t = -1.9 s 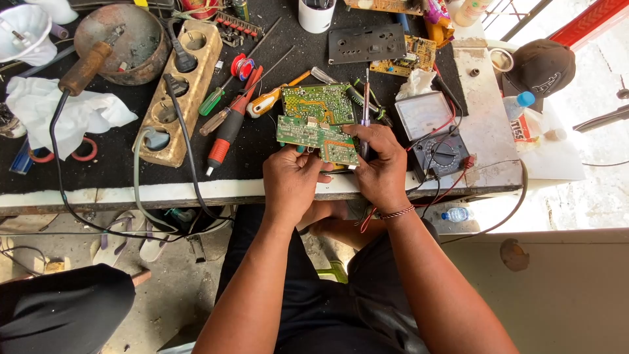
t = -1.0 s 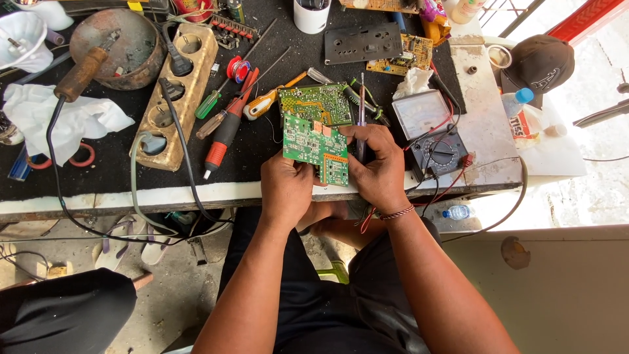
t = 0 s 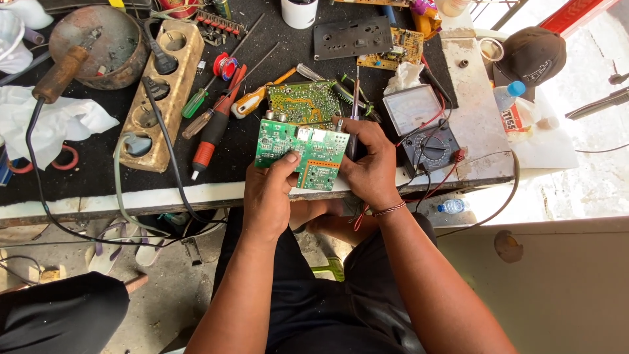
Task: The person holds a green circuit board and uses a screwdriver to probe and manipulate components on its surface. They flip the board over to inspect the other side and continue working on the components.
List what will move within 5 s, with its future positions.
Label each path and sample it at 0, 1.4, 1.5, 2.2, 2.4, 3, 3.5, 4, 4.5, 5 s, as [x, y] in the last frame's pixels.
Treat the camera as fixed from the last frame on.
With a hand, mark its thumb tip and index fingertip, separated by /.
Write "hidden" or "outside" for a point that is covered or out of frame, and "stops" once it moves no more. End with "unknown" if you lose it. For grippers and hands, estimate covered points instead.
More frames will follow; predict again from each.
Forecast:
small green circuit board with orange strip: [302, 153] [309, 162] [310, 163] [313, 168] [315, 169] [298, 147] [298, 133] [314, 124] [327, 117] [302, 122]
screwdriver with translucent purple handle: [354, 113] [354, 113] [354, 113] [353, 113] [354, 113] [354, 115] [351, 113] [374, 97] [390, 110] [388, 123]
left hand: [299, 157]/[297, 157] [310, 167]/[316, 155] [308, 168]/[313, 155] [312, 185]/[319, 156] [309, 181]/[316, 153] [284, 158]/[291, 150] [293, 122]/[294, 100] [316, 115]/[314, 82] [304, 132]/[292, 72] [276, 125]/[275, 93]
right hand: [325, 146]/[337, 122] [320, 147]/[333, 133] [320, 147]/[334, 131] [323, 141]/[333, 123] [326, 142]/[334, 123] [329, 143]/[337, 128] [323, 158]/[333, 124] [313, 185]/[350, 92] [313, 157]/[372, 101] [359, 152]/[380, 111]

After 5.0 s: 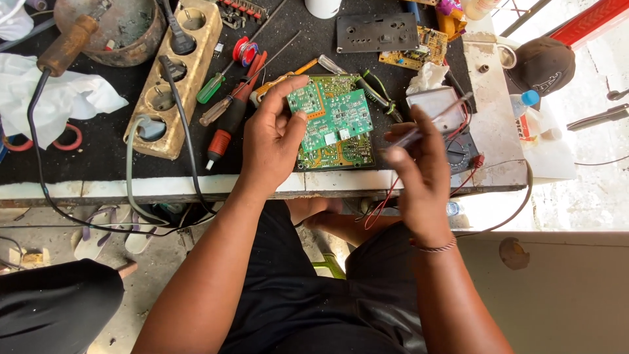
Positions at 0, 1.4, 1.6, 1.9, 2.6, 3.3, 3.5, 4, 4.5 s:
screwdriver with translucent purple handle: [425, 125] [363, 165] [359, 163] [358, 163] [360, 163] stops
right hand: [393, 153]/[413, 111] [342, 155]/[343, 146] [342, 154]/[343, 146] [341, 153]/[342, 145] [343, 155]/[343, 148] stops

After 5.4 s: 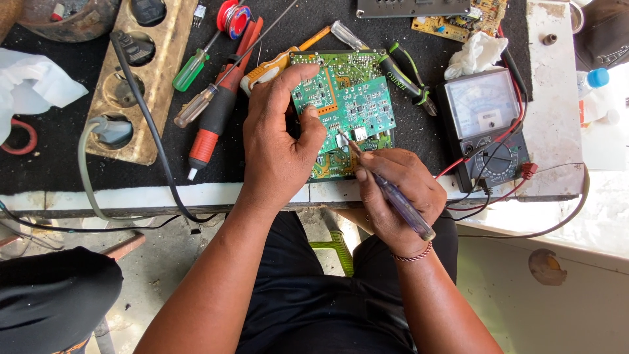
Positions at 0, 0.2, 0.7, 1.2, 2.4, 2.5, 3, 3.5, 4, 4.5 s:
screwdriver with translucent purple handle: [386, 186] [399, 184] [387, 182] [404, 182] [411, 185] [412, 185] [419, 186] [417, 187] [405, 186] [397, 188]
right hand: [364, 168]/[365, 164] [377, 166]/[380, 159] [362, 166]/[366, 159] [380, 160]/[384, 150] [387, 169]/[391, 160] [388, 167]/[391, 159] [392, 170]/[393, 162] [391, 169]/[393, 161] [374, 170]/[380, 159] [368, 174]/[374, 163]

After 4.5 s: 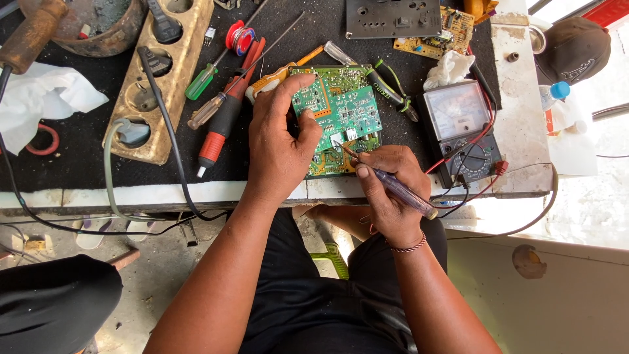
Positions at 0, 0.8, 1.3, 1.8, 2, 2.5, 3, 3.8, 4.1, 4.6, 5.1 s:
left hand: [306, 111]/[308, 69] [305, 110]/[307, 66] [307, 111]/[307, 68] [307, 109]/[307, 66] [306, 111]/[301, 65] [306, 113]/[297, 64] [308, 114]/[293, 62] [306, 114]/[300, 75] stops

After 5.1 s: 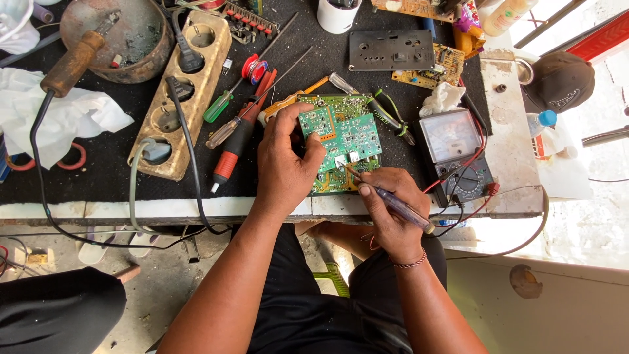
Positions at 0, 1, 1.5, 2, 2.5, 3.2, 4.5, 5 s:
right hand: [361, 186]/[365, 180] [365, 183]/[368, 179] [369, 182]/[371, 175] [363, 184]/[367, 176] [361, 183]/[365, 175] [355, 177]/[364, 172] [342, 182]/[350, 175] [347, 182]/[355, 173]

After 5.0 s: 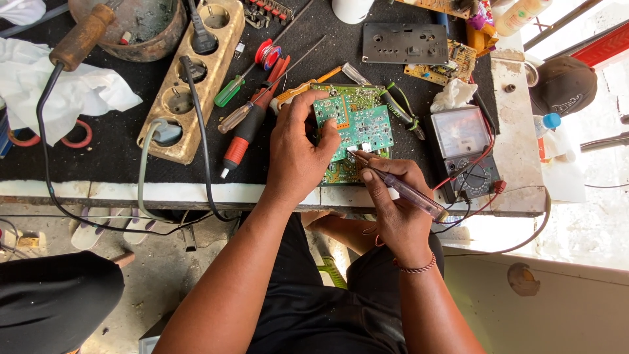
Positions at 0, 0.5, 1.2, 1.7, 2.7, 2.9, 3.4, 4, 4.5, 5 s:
screwdriver with translucent purple handle: [396, 185] [396, 184] [398, 182] [398, 183] [399, 172] [400, 174] [404, 177] [401, 177] stops
left hand: [329, 120]/[323, 90] [329, 120]/[323, 90] [330, 120]/[323, 91] [330, 121]/[322, 92] [327, 116]/[321, 97] [331, 117]/[322, 94] [330, 154]/[328, 82] [337, 156]/[320, 80] stops
right hand: [360, 172]/[369, 164] [364, 171]/[373, 164] [362, 168]/[370, 163] [365, 171]/[371, 164] [360, 164]/[394, 134] [366, 162]/[396, 137] [374, 163]/[399, 143] [376, 161]/[396, 145] stops

